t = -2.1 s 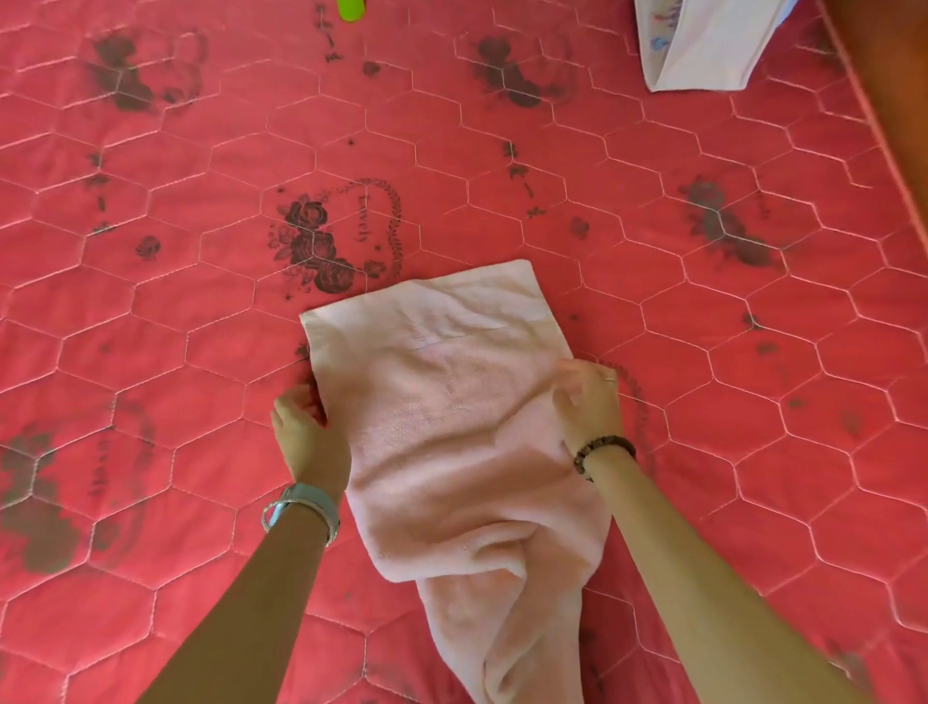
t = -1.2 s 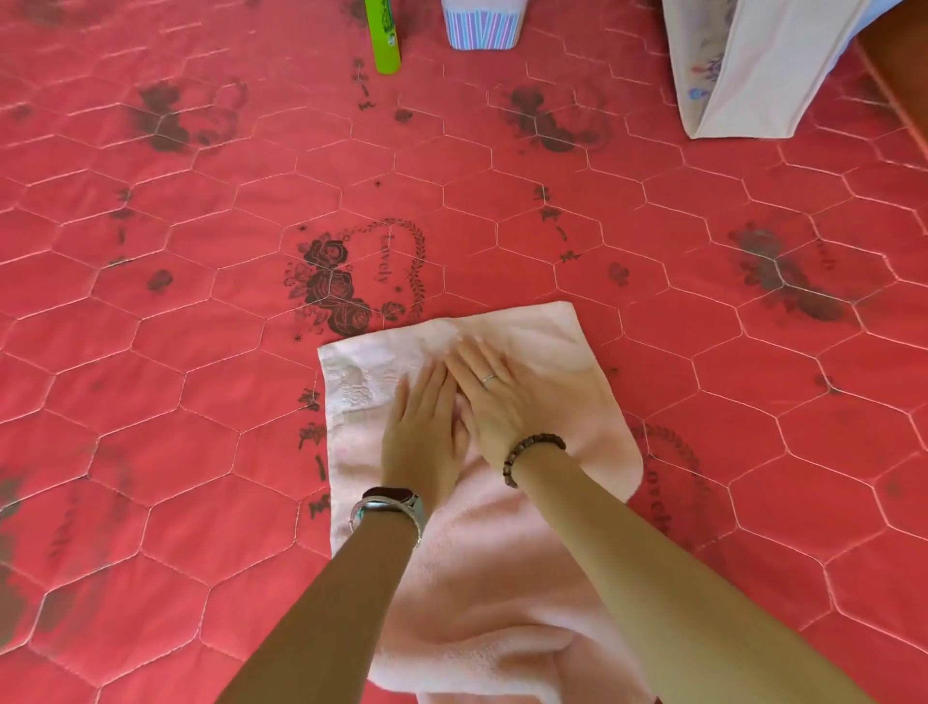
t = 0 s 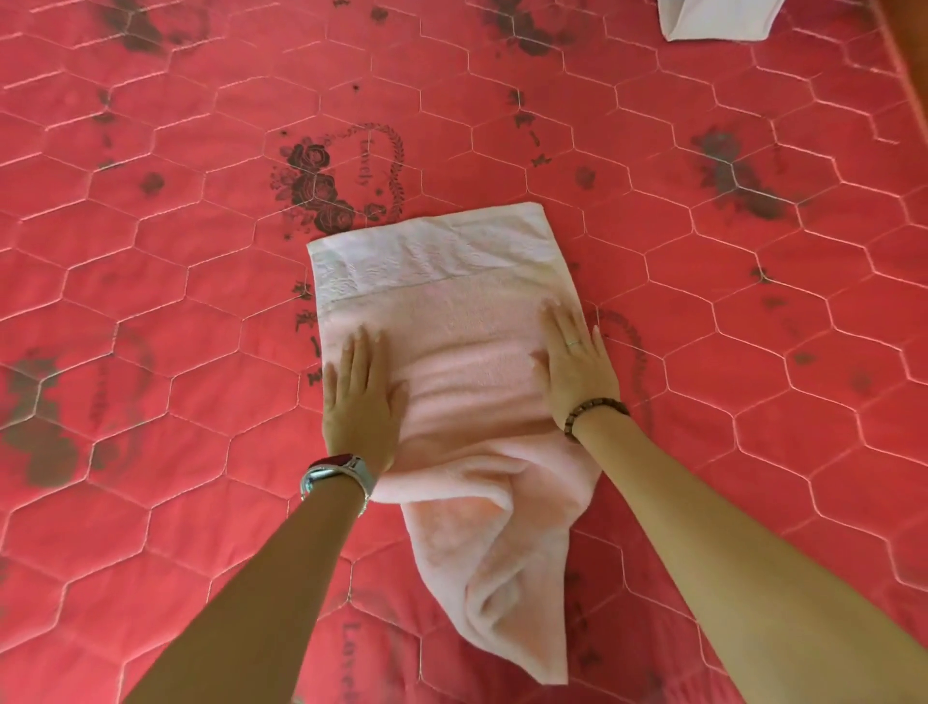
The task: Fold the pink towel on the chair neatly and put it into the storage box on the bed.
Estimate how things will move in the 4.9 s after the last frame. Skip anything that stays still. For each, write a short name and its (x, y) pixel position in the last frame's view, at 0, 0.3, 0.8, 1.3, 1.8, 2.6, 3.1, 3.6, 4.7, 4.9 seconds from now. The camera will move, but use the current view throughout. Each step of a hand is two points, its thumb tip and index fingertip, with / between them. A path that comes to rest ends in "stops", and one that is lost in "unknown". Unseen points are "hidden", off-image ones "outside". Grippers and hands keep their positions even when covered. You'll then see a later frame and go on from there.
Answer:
pink towel: (461, 399) (463, 403) (471, 411) (468, 413) (472, 419) (466, 415) (462, 416) (464, 411) (466, 423) (465, 428)
left hand: (398, 382)/(373, 340) (365, 450)/(329, 447) (337, 471)/(330, 476) (397, 531)/(397, 510) (323, 435)/(333, 457) (448, 557)/(435, 551) (402, 530)/(408, 508) (356, 558)/(377, 546) (359, 601)/(341, 587) (337, 591)/(326, 596)
right hand: (540, 350)/(546, 305) (582, 400)/(605, 388) (605, 443)/(621, 461) (604, 524)/(589, 503) (623, 411)/(623, 449) (568, 541)/(578, 520) (591, 482)/(591, 483) (602, 518)/(588, 530) (587, 617)/(592, 576) (598, 581)/(600, 570)

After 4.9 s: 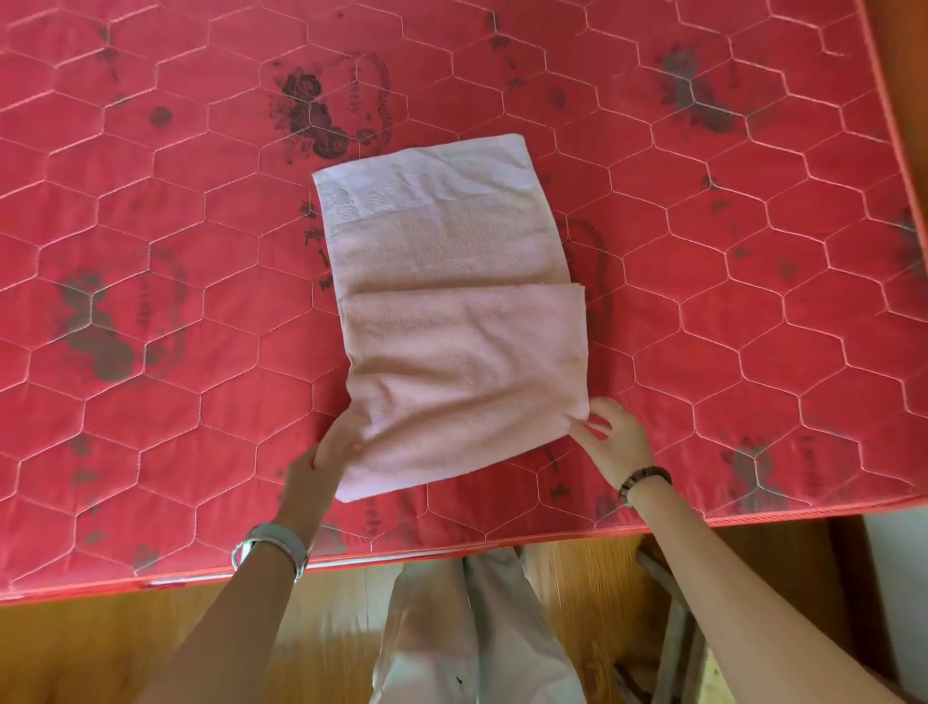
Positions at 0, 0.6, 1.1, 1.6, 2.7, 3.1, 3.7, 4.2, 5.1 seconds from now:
pink towel: (455, 314) (458, 316) (459, 316) (452, 288) (465, 362) (461, 354) (458, 314) (459, 287) (453, 276)
left hand: (359, 442)/(350, 447) (333, 448)/(337, 453) (316, 437)/(322, 422) (347, 414)/(349, 385) (368, 482)/(369, 506) (376, 484)/(380, 456) (330, 322)/(335, 342) (326, 197)/(330, 225) (311, 169)/(315, 196)
right hand: (562, 423)/(565, 418) (556, 427)/(570, 427) (583, 406)/(602, 387) (568, 393)/(549, 354) (595, 459)/(592, 463) (563, 461)/(560, 443) (579, 272)/(576, 273) (553, 162)/(552, 167) (530, 146)/(536, 153)

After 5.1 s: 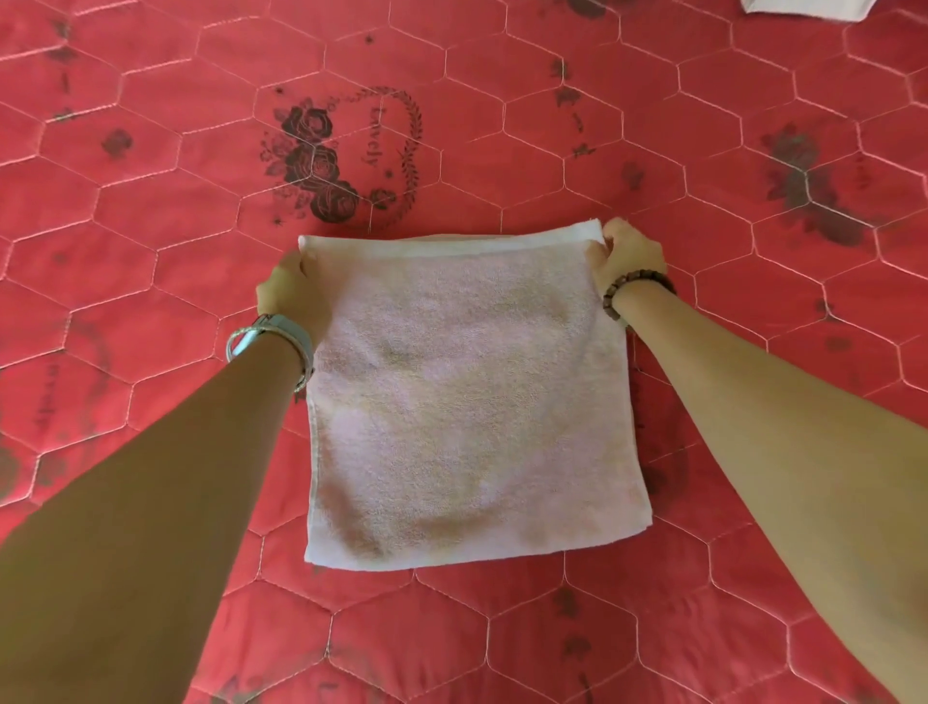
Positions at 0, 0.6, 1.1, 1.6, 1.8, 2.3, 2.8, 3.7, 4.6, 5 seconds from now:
pink towel: (473, 395) (473, 402) (471, 406) (472, 442) (477, 458) (467, 505) (466, 512) (469, 495) stops
left hand: (300, 241)/(305, 269) (324, 349)/(308, 343) (323, 538)/(315, 538) (291, 567)/(286, 606) (275, 578)/(262, 615) (301, 648)/(282, 638) (311, 606)/(275, 568) (381, 429)/(347, 373) (374, 358)/(348, 304) (423, 420)/(408, 365)
right hand: (595, 239)/(600, 247) (609, 329)/(630, 334) (625, 521)/(651, 510) (656, 552)/(668, 582) (680, 567)/(700, 603) (649, 652)/(654, 644) (652, 621)/(644, 592) (544, 411)/(574, 355) (540, 353)/(557, 302) (519, 412)/(523, 357)

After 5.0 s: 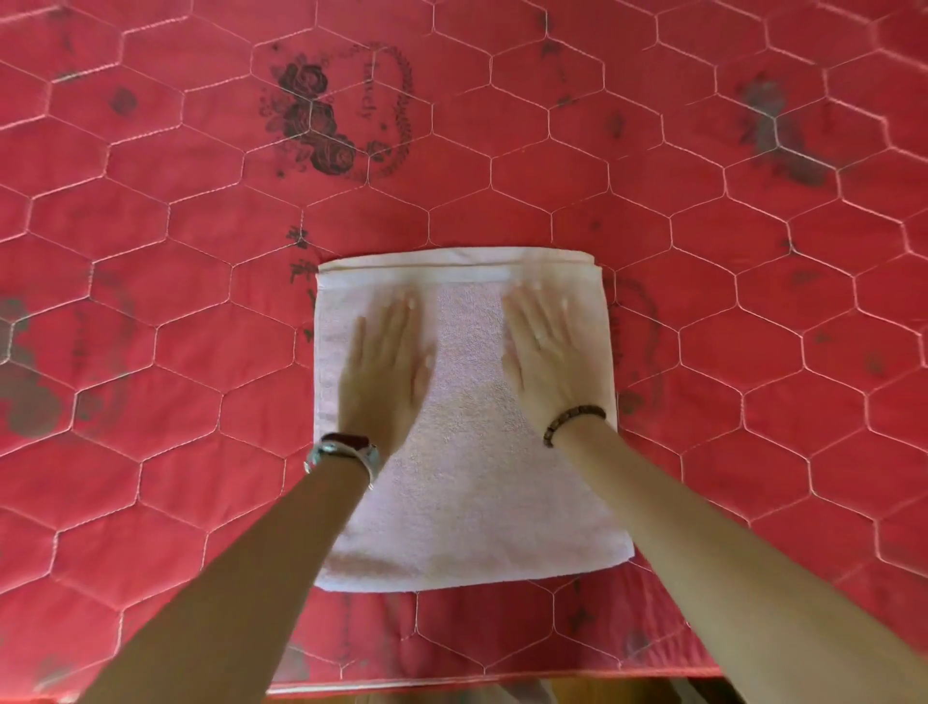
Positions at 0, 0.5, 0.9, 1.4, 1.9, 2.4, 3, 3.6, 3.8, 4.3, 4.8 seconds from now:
pink towel: (468, 418) (464, 421) (466, 422) (464, 426) (464, 428) (465, 434) (470, 407) (466, 385) stops
left hand: (425, 350)/(410, 302) (395, 446)/(368, 389) (442, 498)/(419, 443) (383, 531)/(371, 474) (337, 591)/(352, 521) (333, 579)/(339, 556) (314, 453)/(305, 483) (317, 408)/(302, 415) (316, 423)/(299, 435) (339, 427)/(320, 414) (456, 451)/(445, 401)
right hand: (511, 341)/(514, 291) (535, 438)/(558, 385) (474, 493)/(484, 441) (557, 530)/(576, 477) (613, 579)/(594, 518) (621, 571)/(611, 538) (632, 437)/(634, 448) (617, 389)/(623, 398) (614, 398)/(624, 408) (598, 402)/(596, 370) (482, 451)/(487, 397)

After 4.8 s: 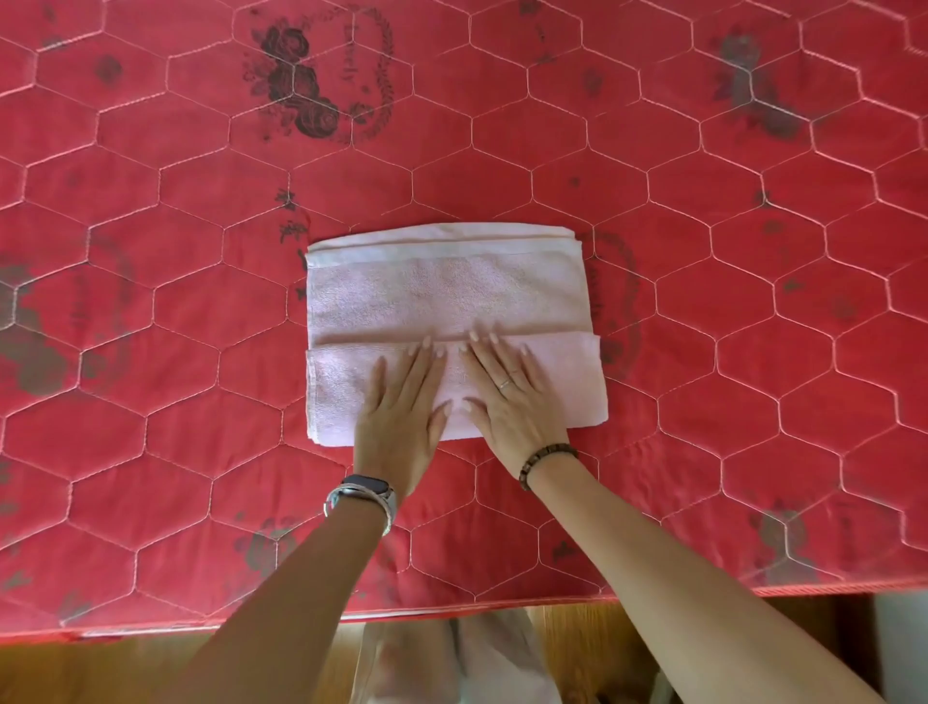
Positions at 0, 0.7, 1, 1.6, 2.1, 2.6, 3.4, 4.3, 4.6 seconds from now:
pink towel: (452, 331) (454, 336) (452, 336) (447, 307) (449, 284) stops
left hand: (444, 398)/(432, 353) (342, 446)/(350, 356) (293, 423)/(334, 357) (297, 316)/(301, 341) (295, 274)/(301, 297) (371, 291)/(364, 258) (376, 278)/(340, 238) (328, 354)/(329, 270) (320, 333)/(318, 289)
right hand: (469, 398)/(473, 348) (558, 424)/(553, 349) (598, 397)/(554, 347) (582, 300)/(583, 284) (582, 247)/(584, 269) (527, 264)/(515, 223) (521, 262)/(533, 216) (567, 330)/(544, 259) (574, 310)/(563, 271)

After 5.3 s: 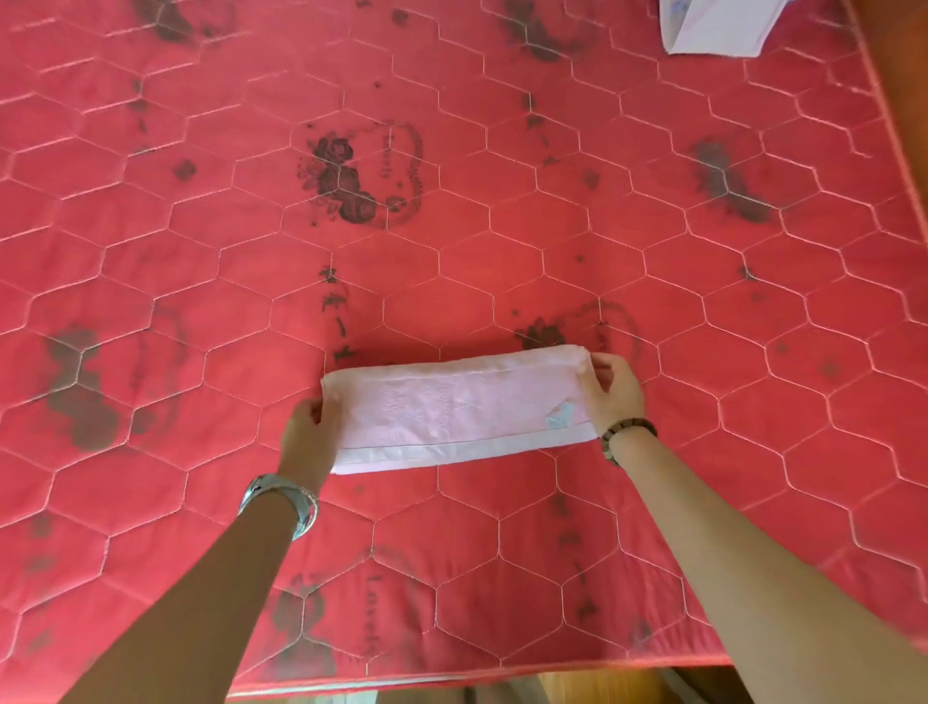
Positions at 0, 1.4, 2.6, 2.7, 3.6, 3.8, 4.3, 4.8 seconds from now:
pink towel: (460, 411) (538, 384) (551, 387) (556, 388) (550, 391) (553, 387) (560, 352) (864, 68)
left hand: (334, 387)/(333, 419) (519, 374)/(503, 339) (556, 404)/(543, 354) (550, 392)/(536, 341) (518, 382)/(499, 398) (521, 377)/(518, 398) (514, 336)/(527, 346) unknown
right hand: (580, 363)/(584, 360) (523, 337)/(489, 359) (568, 376)/(577, 333) (574, 376)/(587, 332) (600, 372)/(606, 381) (600, 368)/(592, 399) (623, 336)/(586, 344) outside

